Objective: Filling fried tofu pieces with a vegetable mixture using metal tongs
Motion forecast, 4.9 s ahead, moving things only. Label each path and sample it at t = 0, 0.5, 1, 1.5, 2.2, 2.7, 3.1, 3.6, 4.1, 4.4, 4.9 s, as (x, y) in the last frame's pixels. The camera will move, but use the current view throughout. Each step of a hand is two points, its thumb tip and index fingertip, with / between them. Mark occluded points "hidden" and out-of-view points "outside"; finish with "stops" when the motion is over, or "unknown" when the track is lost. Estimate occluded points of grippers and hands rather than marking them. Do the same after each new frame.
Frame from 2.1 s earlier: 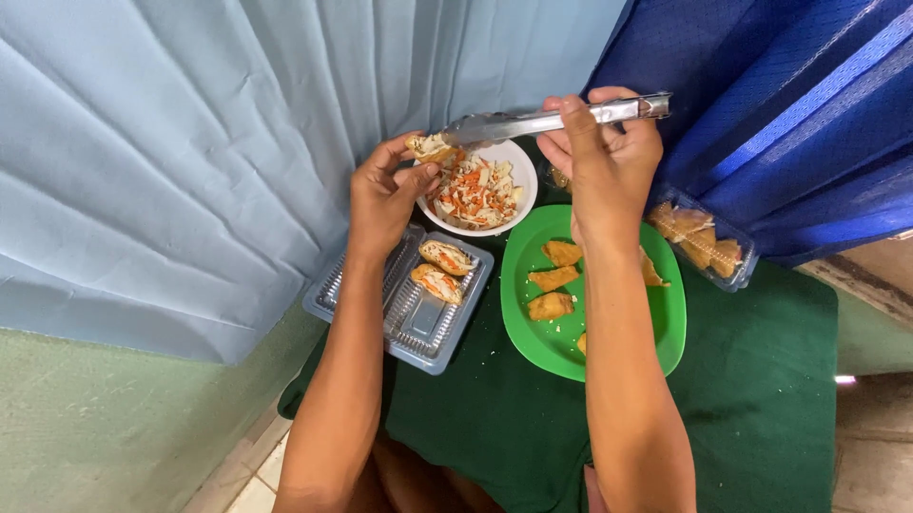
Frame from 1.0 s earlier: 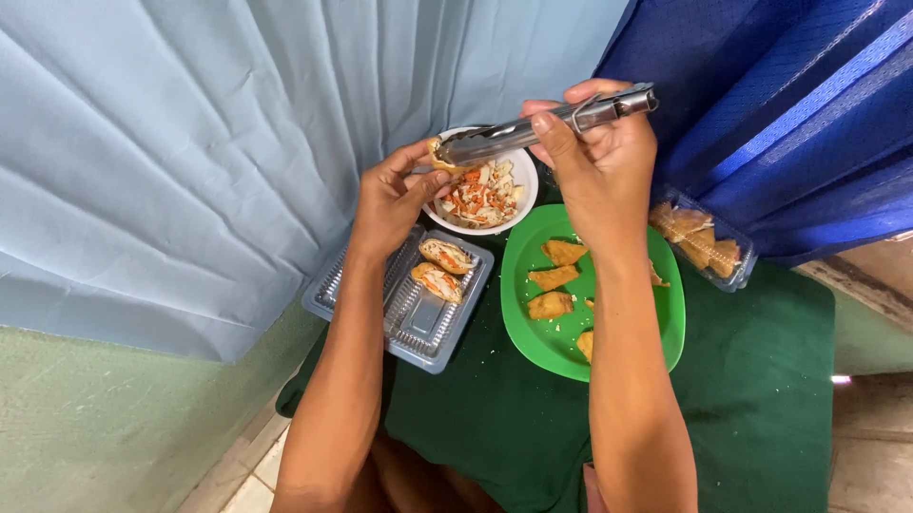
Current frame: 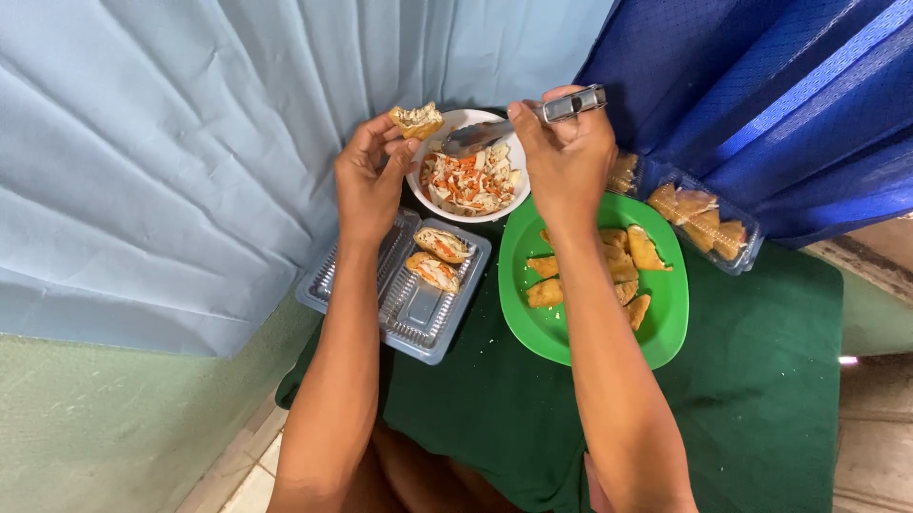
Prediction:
metal tongs: (524, 121) (539, 117) (563, 113) (566, 118) (553, 120) (562, 116) (568, 115) (576, 121) (579, 131) (614, 107) (569, 103)
stuffed fried tofu piece: (417, 121) (419, 123) (417, 123) (416, 123) (418, 123) (418, 123) (417, 125) (417, 124) (418, 124) (427, 132) (437, 139)
left hand: (415, 145)/(404, 116) (415, 148)/(406, 119) (415, 146)/(404, 119) (412, 148)/(401, 120) (415, 147)/(403, 120) (414, 147)/(405, 120) (413, 149)/(402, 120) (413, 147)/(403, 120) (414, 147)/(403, 120) (422, 152)/(410, 120) (433, 161)/(427, 125)
right hand: (514, 115)/(543, 103) (535, 106)/(562, 100) (568, 98)/(594, 96) (563, 107)/(589, 97) (551, 107)/(577, 102) (556, 105)/(582, 100) (565, 103)/(592, 97) (575, 102)/(599, 103) (587, 109)/(607, 106) (637, 84)/(646, 82) (594, 82)/(610, 76)

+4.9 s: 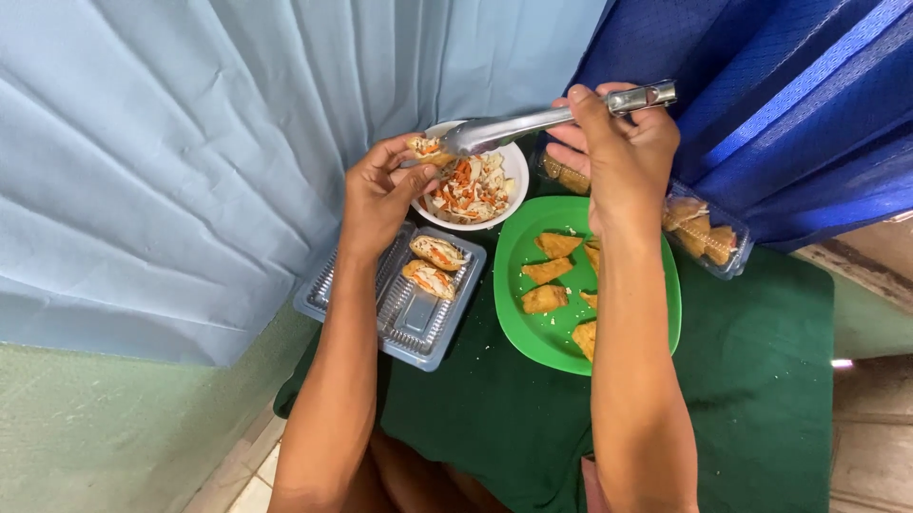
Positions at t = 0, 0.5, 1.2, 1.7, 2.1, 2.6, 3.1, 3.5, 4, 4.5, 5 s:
metal tongs: (559, 117) (553, 114) (545, 118) (565, 124) (519, 137) (583, 115) (578, 119) (575, 116) (561, 116) (605, 105) (551, 130)
stuffed fried tofu piece: (432, 151) (438, 154) (437, 156) (417, 141) (417, 139) (424, 145) (446, 161) (444, 159) (443, 156) (425, 144) (422, 143)
left hand: (428, 173)/(422, 137) (432, 177)/(428, 143) (433, 179)/(428, 146) (412, 162)/(402, 139) (413, 160)/(402, 136) (414, 162)/(408, 130) (435, 182)/(435, 150) (434, 180)/(433, 148) (434, 179)/(432, 147) (417, 165)/(409, 140) (416, 165)/(407, 139)
right hand: (582, 97)/(598, 91) (551, 104)/(585, 80) (539, 114)/(575, 86) (563, 109)/(596, 107) (509, 134)/(537, 122) (588, 101)/(622, 88) (585, 105)/(615, 84) (575, 105)/(608, 80) (554, 114)/(591, 82) (610, 89)/(653, 74) (544, 124)/(574, 112)

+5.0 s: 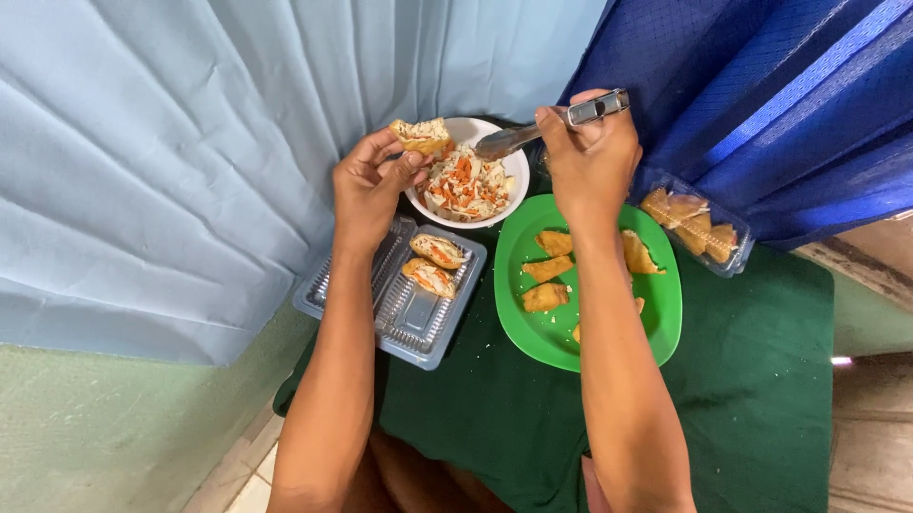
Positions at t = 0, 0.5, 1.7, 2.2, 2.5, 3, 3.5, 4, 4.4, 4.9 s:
metal tongs: (551, 124) (554, 125) (601, 111) (563, 117) (562, 118) (516, 139) (547, 127) (575, 120) (569, 106) (563, 106)
stuffed fried tofu piece: (421, 137) (422, 135) (418, 136) (419, 134) (419, 134) (417, 133) (417, 132) (424, 138) (434, 148) (437, 148)
right hand: (544, 118)/(574, 106) (549, 114)/(576, 110) (593, 100)/(632, 89) (553, 112)/(586, 96) (554, 110)/(590, 96) (505, 142)/(534, 111) (541, 124)/(571, 101) (579, 105)/(610, 93) (595, 91)/(618, 77) (575, 90)/(611, 75)

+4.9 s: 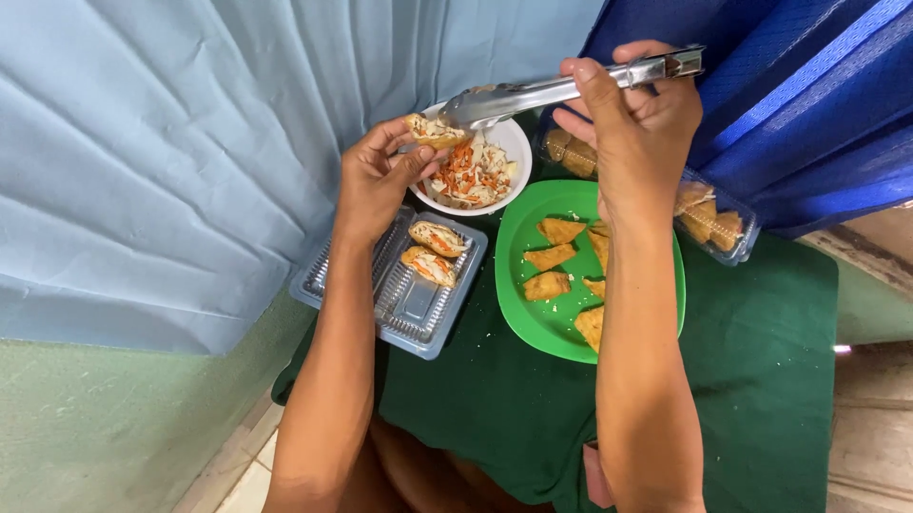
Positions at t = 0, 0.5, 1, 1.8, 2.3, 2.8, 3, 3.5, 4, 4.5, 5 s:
metal tongs: (571, 87) (555, 93) (586, 110) (575, 97) (567, 105) (605, 95) (601, 88) (583, 89) (559, 96) (597, 84) (544, 115)
stuffed fried tofu piece: (438, 133) (432, 134) (419, 117) (418, 117) (417, 116) (420, 120) (435, 132) (443, 138) (443, 141) (423, 121) (418, 117)
left hand: (426, 153)/(420, 122) (427, 155)/(421, 121) (414, 141)/(402, 116) (413, 141)/(401, 116) (412, 139)/(402, 114) (411, 141)/(402, 113) (423, 152)/(419, 119) (429, 160)/(426, 129) (431, 162)/(428, 132) (414, 145)/(404, 122) (412, 140)/(400, 118)
right hand: (584, 69)/(622, 53) (556, 81)/(596, 58) (581, 96)/(617, 77) (563, 91)/(604, 70) (558, 99)/(592, 80) (612, 79)/(650, 64) (626, 73)/(657, 54) (591, 75)/(636, 52) (553, 88)/(595, 61) (616, 67)/(662, 44) (536, 114)/(566, 84)

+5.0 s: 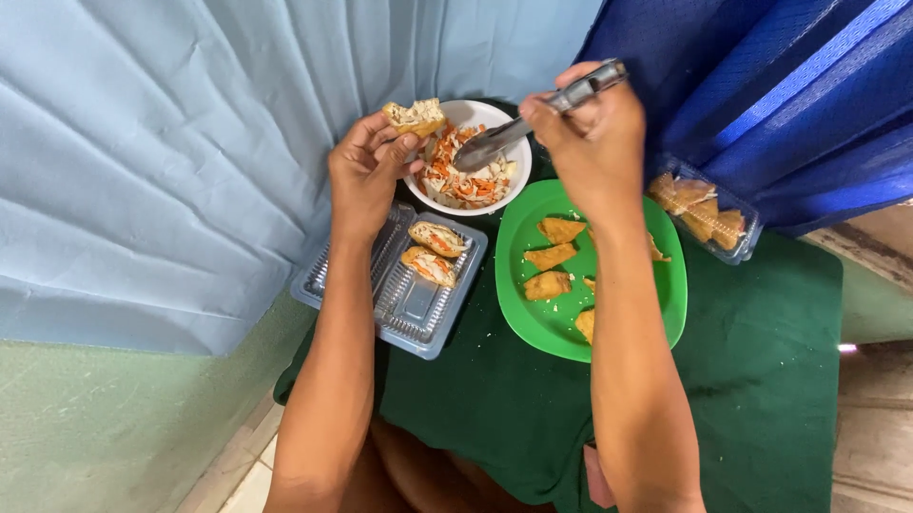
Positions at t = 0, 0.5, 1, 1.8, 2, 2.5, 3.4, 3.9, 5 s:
metal tongs: (539, 115) (549, 116) (595, 93) (571, 90) (552, 98) (596, 90) (574, 109) (572, 110) (566, 113)
stuffed fried tofu piece: (415, 118) (414, 118) (433, 136) (441, 142) (433, 141) (413, 118) stops
left hand: (409, 141)/(397, 119) (409, 140)/(398, 117) (420, 155)/(418, 123) (428, 162)/(425, 132) (426, 161)/(423, 129) (409, 140)/(395, 119) stops
right hand: (531, 114)/(561, 84) (542, 111)/(572, 82) (599, 92)/(647, 55) (571, 87)/(621, 50) (552, 93)/(593, 63) (601, 72)/(644, 58) (580, 90)/(611, 87) (581, 91)/(608, 89) (575, 92)/(599, 93)

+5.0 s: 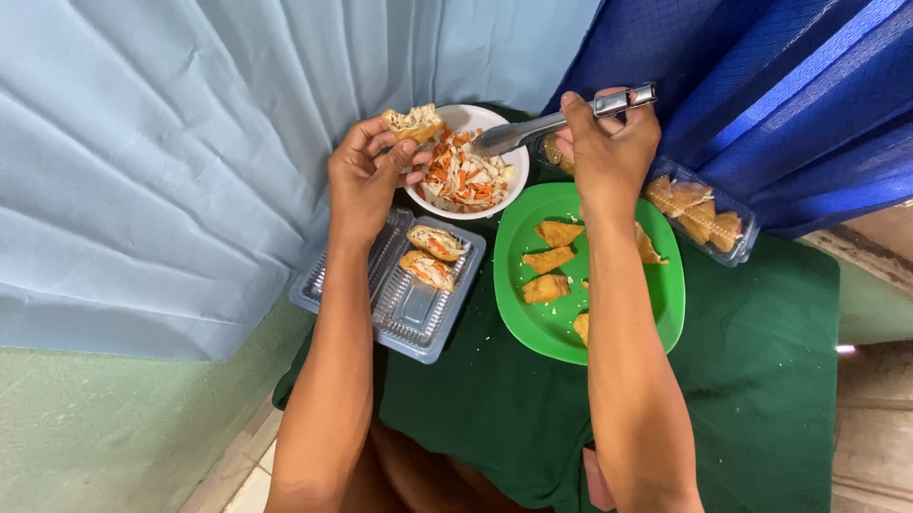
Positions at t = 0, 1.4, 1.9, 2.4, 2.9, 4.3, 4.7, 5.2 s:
metal tongs: (564, 118) (555, 117) (589, 100) (548, 97) (545, 99) (550, 111) (556, 115) (590, 92)
left hand: (409, 146)/(397, 122) (408, 147)/(395, 123) (413, 151)/(402, 125) (417, 157)/(406, 126) (424, 160)/(417, 122) (409, 147)/(399, 122) (410, 146)/(401, 122) (418, 154)/(408, 127)
right hand: (573, 98)/(596, 99) (556, 100)/(582, 101) (604, 80)/(635, 79) (570, 77)/(596, 76) (554, 83)/(593, 70) (543, 102)/(576, 88) (554, 101)/(586, 95) (613, 74)/(643, 71)

